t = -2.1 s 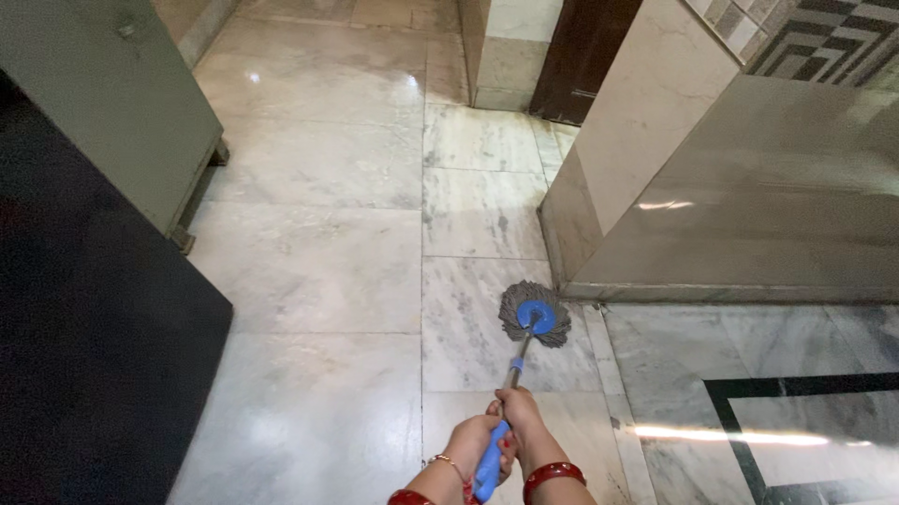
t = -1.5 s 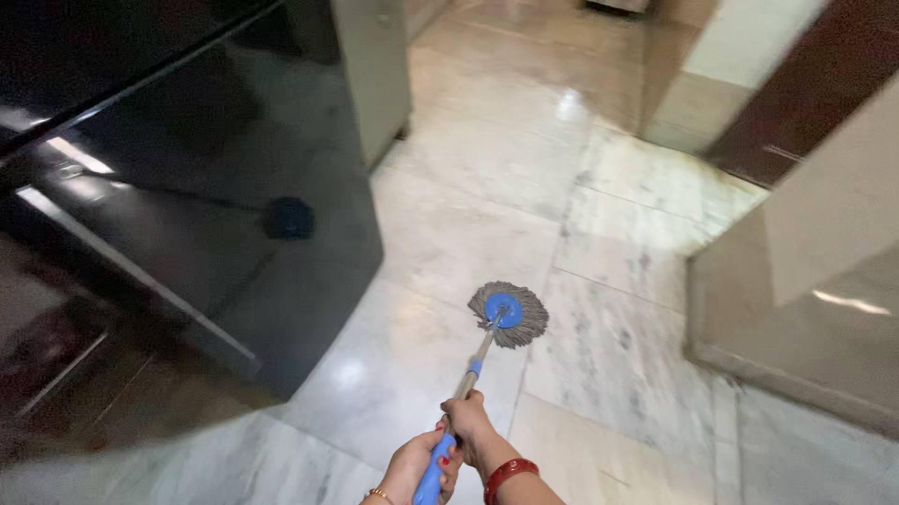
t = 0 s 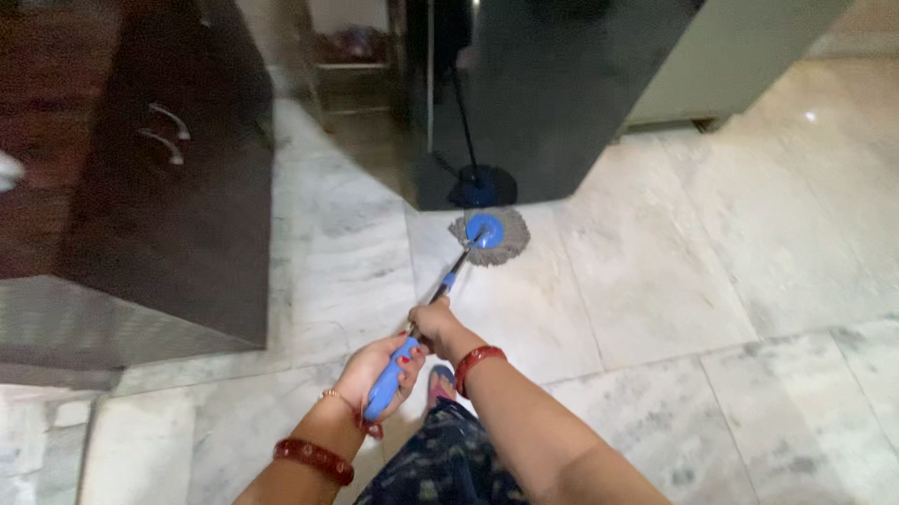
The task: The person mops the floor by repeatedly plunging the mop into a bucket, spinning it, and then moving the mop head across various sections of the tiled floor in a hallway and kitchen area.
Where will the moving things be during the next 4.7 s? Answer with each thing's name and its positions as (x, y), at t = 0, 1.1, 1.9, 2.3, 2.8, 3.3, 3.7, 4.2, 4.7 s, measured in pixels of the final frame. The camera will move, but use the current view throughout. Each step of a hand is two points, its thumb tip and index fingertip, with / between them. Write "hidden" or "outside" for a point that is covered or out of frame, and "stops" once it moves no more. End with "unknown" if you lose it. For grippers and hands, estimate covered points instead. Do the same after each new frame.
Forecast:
blue spin mop with grey strands: (482, 236) (353, 192) (351, 95) (339, 108) (285, 180) (260, 114) (254, 66) (247, 70) (251, 169)
left hand: (407, 336)/(417, 350) (349, 296)/(344, 302) (375, 178)/(385, 182) (370, 224)/(381, 230) (319, 289)/(329, 292) (318, 217)/(327, 216) (297, 158)/(303, 159) (294, 170)/(303, 173) (302, 269)/(315, 271)
right hand: (413, 315)/(432, 305) (330, 282)/(340, 277) (367, 171)/(375, 166) (358, 210)/(364, 201) (311, 296)/(313, 282) (307, 207)/(315, 194) (295, 159)/(309, 149) (287, 164)/(293, 157) (297, 270)/(307, 259)

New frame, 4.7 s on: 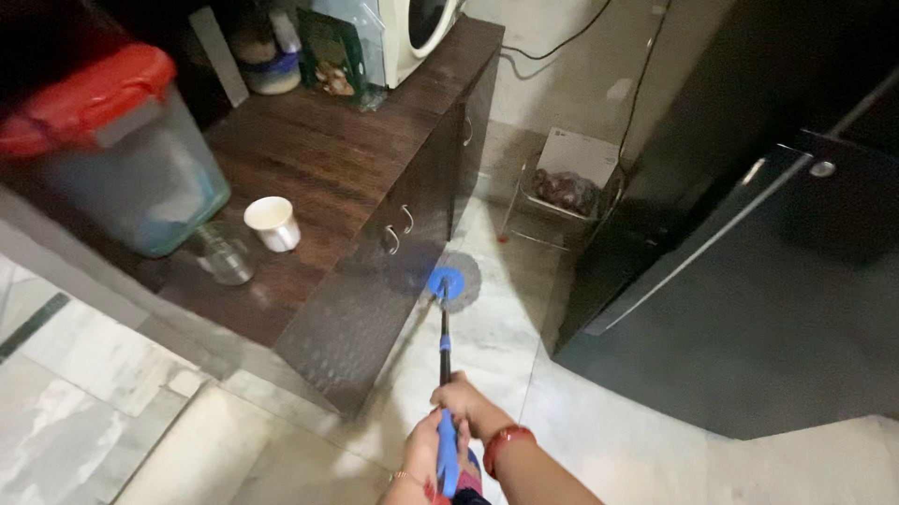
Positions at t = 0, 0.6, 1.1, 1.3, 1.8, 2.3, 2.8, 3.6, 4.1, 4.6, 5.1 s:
blue spin mop with grey strands: (447, 288) (479, 326) (554, 346) (536, 355) (412, 420) (429, 483) outside outside outside outside outside
left hand: (443, 408)/(453, 420) (472, 455)/(474, 476) (529, 477)/(532, 497) (498, 498)/outside outside outside outside outside outside outside outside
right hand: (434, 398)/(445, 387) (462, 428)/(459, 407) (523, 451)/(540, 436) (498, 473)/(512, 450) (384, 500)/(390, 494) outside outside outside outside outside outside

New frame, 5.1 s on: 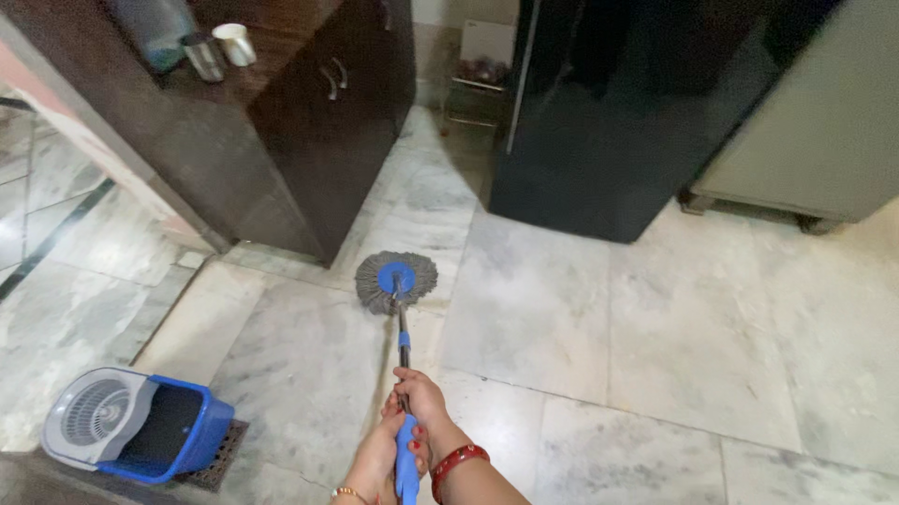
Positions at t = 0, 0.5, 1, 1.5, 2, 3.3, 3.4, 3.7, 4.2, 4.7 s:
blue spin mop with grey strands: (398, 282) (617, 300) (741, 372) (637, 283) (656, 249) (660, 346) (663, 361) (673, 463) outside (635, 475)
left hand: (401, 415)/(408, 421) (576, 413)/(581, 417) (656, 418)/(645, 434) (517, 352)/(518, 352) (530, 311)/(545, 306) (522, 338)/(520, 345) (528, 343)/(515, 348) (512, 420)/(500, 420) outside (493, 421)/(504, 434)
right hand: (401, 391)/(397, 372) (567, 388)/(564, 372) (649, 412)/(653, 404) (540, 326)/(557, 328) (560, 297)/(573, 296) (551, 347)/(566, 356) (556, 355)/(567, 358) (545, 431)/(562, 442) outside (520, 415)/(523, 422)

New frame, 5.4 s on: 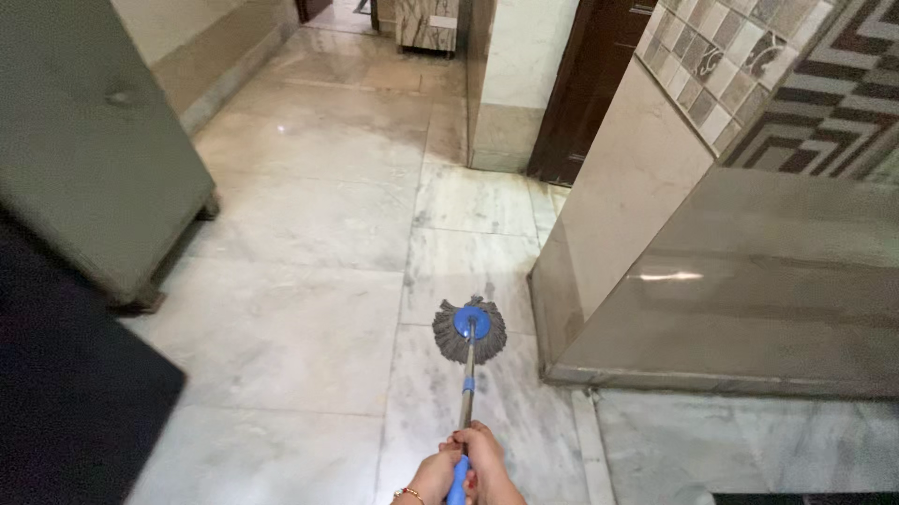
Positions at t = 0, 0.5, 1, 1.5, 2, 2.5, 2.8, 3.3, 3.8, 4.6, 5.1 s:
blue spin mop with grey strands: (472, 328) (489, 273) (332, 327) (178, 465) (374, 469) outside outside outside outside outside outside
left hand: (459, 452)/(466, 465) (458, 350)/(463, 359) (349, 459)/(365, 470) outside outside outside outside outside outside outside outside
right hand: (459, 433)/(458, 430) (460, 338)/(462, 339) (337, 438)/(355, 413) outside outside outside outside outside outside outside outside

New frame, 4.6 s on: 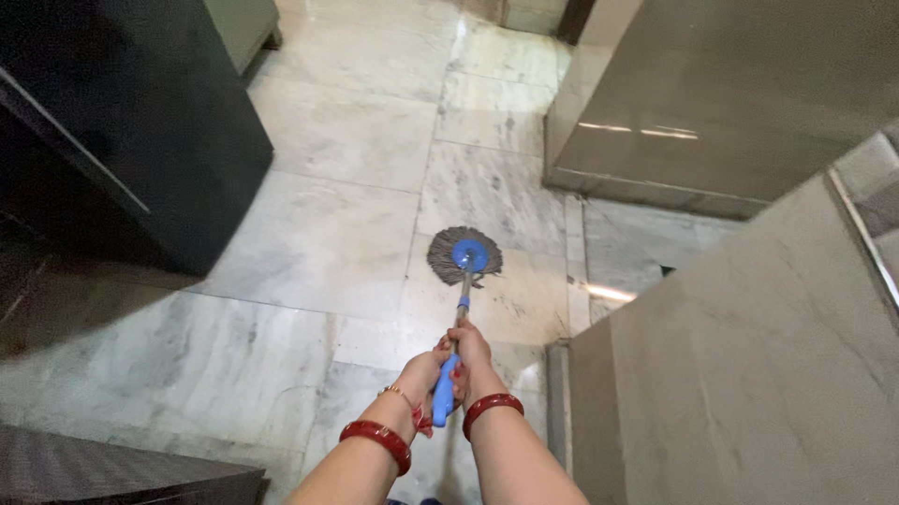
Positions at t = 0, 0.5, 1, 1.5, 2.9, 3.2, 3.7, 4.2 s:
blue spin mop with grey strands: (469, 260) (551, 325) (454, 345) (284, 370) outside outside outside outside
left hand: (450, 349)/(457, 358) (500, 403)/(505, 417) (395, 473)/(402, 485) outside outside outside outside outside
right hand: (448, 330)/(447, 315) (508, 380)/(507, 377) (408, 427)/(406, 440) (277, 496)/(285, 491) outside outside outside outside

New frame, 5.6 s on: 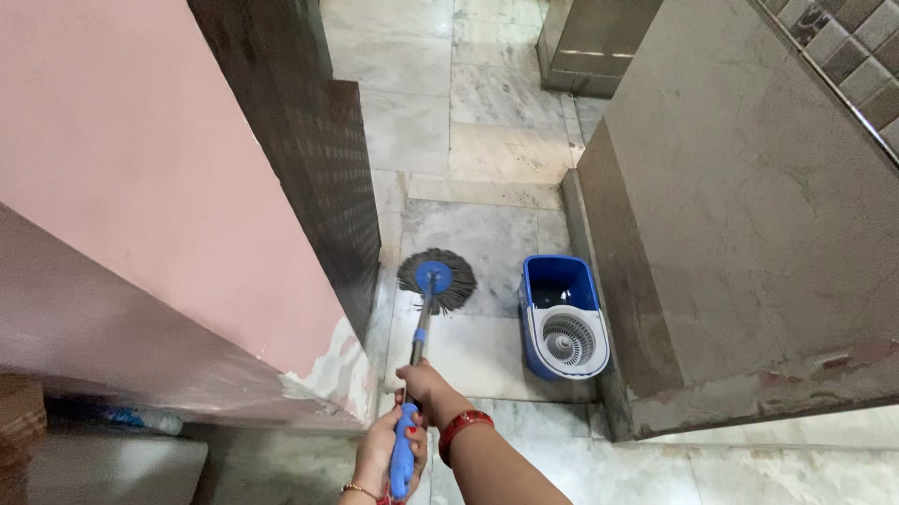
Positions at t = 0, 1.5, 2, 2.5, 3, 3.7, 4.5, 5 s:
blue spin mop with grey strands: (431, 281) (544, 410) (502, 456) (407, 396) (501, 398) (489, 345) (516, 214) (499, 163)
left hand: (403, 405)/(411, 410) outside outside outside outside (484, 454)/(494, 463) (549, 103)/(561, 118) (542, 17)/(556, 40)
right hand: (402, 370)/(407, 367) (509, 479)/(509, 467) outside/(452, 501) outside (499, 504)/(497, 475) (459, 403)/(460, 414) (525, 145)/(519, 150) (508, 102)/(513, 97)

